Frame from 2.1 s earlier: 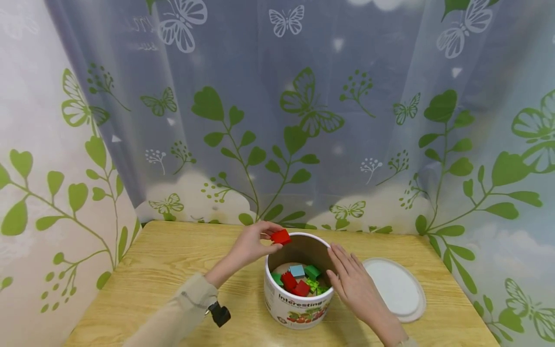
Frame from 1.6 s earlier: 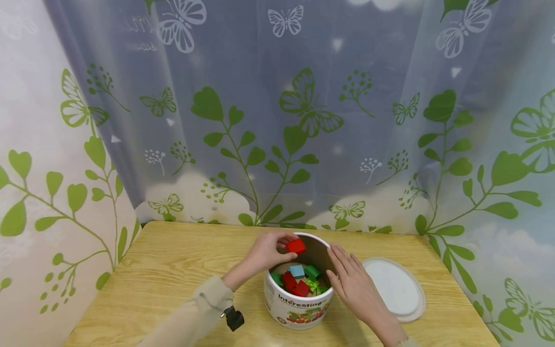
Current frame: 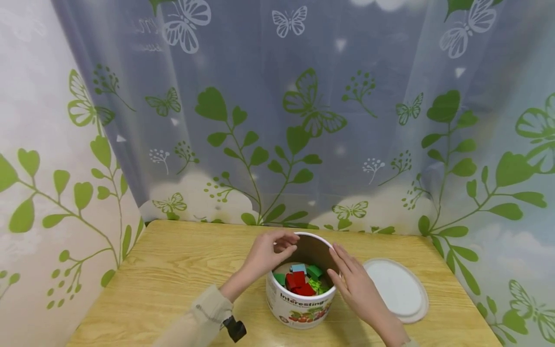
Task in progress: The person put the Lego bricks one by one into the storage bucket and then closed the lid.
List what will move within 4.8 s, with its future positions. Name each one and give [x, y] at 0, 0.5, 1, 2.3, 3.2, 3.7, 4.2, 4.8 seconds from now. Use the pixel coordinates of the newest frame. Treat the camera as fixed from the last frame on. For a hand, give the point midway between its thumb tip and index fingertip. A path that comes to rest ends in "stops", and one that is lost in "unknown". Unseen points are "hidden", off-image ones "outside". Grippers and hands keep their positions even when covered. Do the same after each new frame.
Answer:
round white bucket lid: [395, 290] [395, 290] [395, 290] [395, 290] [394, 290] [400, 288] [415, 275] [402, 258]
left hand: [297, 240] [309, 245] [340, 252] [365, 296] [363, 293] [366, 281] [374, 268] [358, 251]
right hand: [328, 255] [347, 254] [378, 256] [414, 266] [415, 279] [426, 280] [443, 267] [431, 255]

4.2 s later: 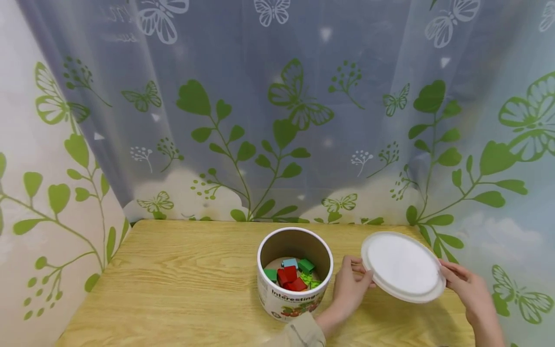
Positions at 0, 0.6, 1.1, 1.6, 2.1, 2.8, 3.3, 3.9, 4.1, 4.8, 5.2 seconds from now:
round white bucket lid: [403, 267] [390, 251] [344, 239] [309, 238] [298, 240] [299, 230] [297, 232] [295, 244] [296, 248] [295, 258] [294, 260]
left hand: [364, 261] [347, 244] [306, 229] [273, 229] [261, 228] [258, 223] [259, 221] [259, 230] [260, 232] [260, 241] [260, 244]
right hand: [430, 256] [419, 245] [374, 237] [342, 233] [332, 234] [335, 233] [335, 228] [330, 234] [330, 238] [327, 248] [326, 248]

